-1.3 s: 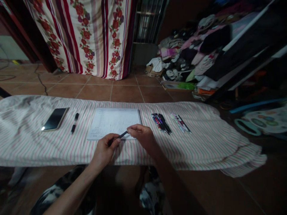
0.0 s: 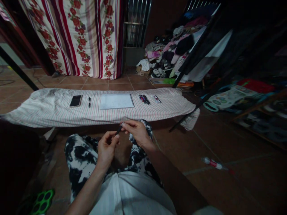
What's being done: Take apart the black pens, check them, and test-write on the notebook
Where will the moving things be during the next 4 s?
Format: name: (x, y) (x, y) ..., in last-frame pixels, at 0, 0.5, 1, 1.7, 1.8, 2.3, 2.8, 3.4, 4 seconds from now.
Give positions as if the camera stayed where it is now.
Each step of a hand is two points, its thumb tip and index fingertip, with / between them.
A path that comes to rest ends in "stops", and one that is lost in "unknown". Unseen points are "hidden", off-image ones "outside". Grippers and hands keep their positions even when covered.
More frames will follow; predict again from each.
black pen: (118, 132) (122, 132) (123, 131) (126, 132) (125, 131) (125, 131) stops
left hand: (120, 135)/(118, 134) (124, 136)/(122, 135) (123, 134)/(123, 134) (127, 134)/(127, 134) (126, 134)/(126, 134) (127, 134)/(126, 135) (127, 131)/(126, 133) (129, 130)/(128, 134) (127, 130)/(128, 136)
right hand: (122, 124)/(121, 124) (126, 126)/(123, 124) (126, 124)/(124, 124) (128, 123)/(126, 124) stops

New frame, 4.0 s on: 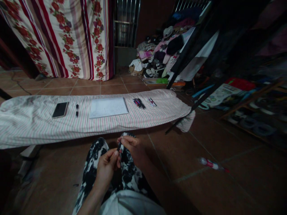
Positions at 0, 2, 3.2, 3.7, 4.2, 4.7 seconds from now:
black pen: (118, 148) (117, 127) (119, 108) (115, 108) stops
left hand: (120, 150)/(122, 156) (118, 135)/(121, 126) (109, 122)/(110, 118) stops
right hand: (122, 139)/(117, 140) (125, 137)/(122, 139) (111, 110)/(111, 111) (107, 111)/(107, 111) stops

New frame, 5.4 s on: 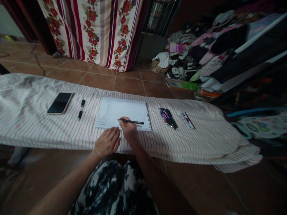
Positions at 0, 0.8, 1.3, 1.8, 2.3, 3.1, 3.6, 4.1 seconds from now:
black pen: (131, 122) (129, 121) (137, 122) (177, 134) (196, 122) (177, 118) (175, 118) (174, 119)
right hand: (120, 121)/(119, 120) (119, 120)/(118, 119) (124, 118)/(124, 117) (158, 133)/(155, 132) (195, 133)/(192, 132) (178, 126)/(176, 125) (178, 125)/(175, 124) (178, 125)/(173, 122)

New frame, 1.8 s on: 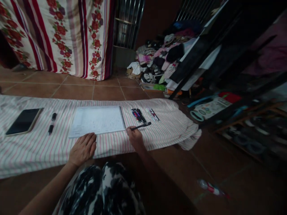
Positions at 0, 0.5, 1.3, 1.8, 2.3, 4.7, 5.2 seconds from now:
black pen: (140, 126) (155, 115) (144, 114) (143, 115) stops
black pen with clear barrel: (52, 123) (52, 123) (52, 123) (52, 123) (52, 123) (52, 122) (74, 162)
left hand: (95, 143)/(97, 137) (95, 144)/(98, 137) (96, 143)/(98, 137) (95, 143)/(98, 137) (95, 144)/(98, 137) (57, 127)/(55, 130) (88, 169)/(83, 163)
right hand: (129, 129)/(127, 129) (157, 123)/(156, 123) (147, 120)/(146, 120) (147, 120)/(145, 120) (147, 120)/(144, 118) (126, 127)/(123, 123) (105, 166)/(105, 151)

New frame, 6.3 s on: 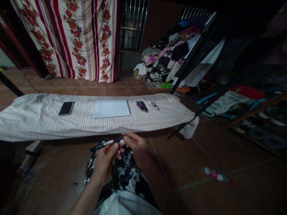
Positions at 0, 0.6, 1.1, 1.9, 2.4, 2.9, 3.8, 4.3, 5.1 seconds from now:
black pen with clear barrel: (108, 143) (110, 148) (112, 150) (112, 149) (112, 148) (114, 145) (115, 144) (114, 146) (105, 148)
left hand: (120, 145)/(120, 143) (114, 151)/(116, 142) (117, 153)/(118, 145) (117, 148)/(119, 145) (117, 147)/(119, 144) (118, 144)/(120, 142) (119, 144)/(121, 143) (118, 144)/(120, 144) (108, 145)/(108, 136)
right hand: (124, 137)/(122, 135) (120, 141)/(118, 138) (121, 142)/(121, 144) (121, 140)/(121, 141) (121, 139)/(122, 141) (122, 136)/(122, 137) (122, 137)/(122, 137) (121, 138)/(122, 139) (113, 136)/(114, 137)

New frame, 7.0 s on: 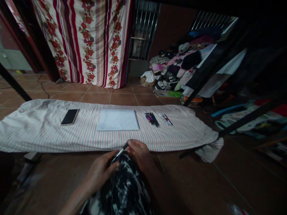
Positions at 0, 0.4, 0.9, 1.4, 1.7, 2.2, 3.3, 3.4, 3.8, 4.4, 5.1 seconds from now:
black pen with clear barrel: (120, 153) (119, 128) (120, 117) (121, 118) (120, 119) (119, 122) (121, 122) (121, 122) (121, 122) (120, 123) (119, 124)
left hand: (118, 162)/(121, 152) (118, 131)/(121, 128) (121, 118)/(121, 119) (123, 119)/(123, 117) (125, 118)/(124, 118) (123, 120)/(123, 121) (126, 121)/(125, 122) (126, 121)/(126, 122) (126, 121)/(125, 122) (125, 121)/(125, 123) (124, 123)/(124, 123)
right hand: (128, 141)/(127, 144) (129, 121)/(127, 123) (127, 113)/(126, 113) (127, 114)/(127, 115) (128, 114)/(128, 116) (128, 116)/(127, 114) (129, 117)/(131, 120) (129, 117)/(131, 120) (130, 117)/(129, 118) (131, 118)/(130, 118) (132, 120)/(129, 118)

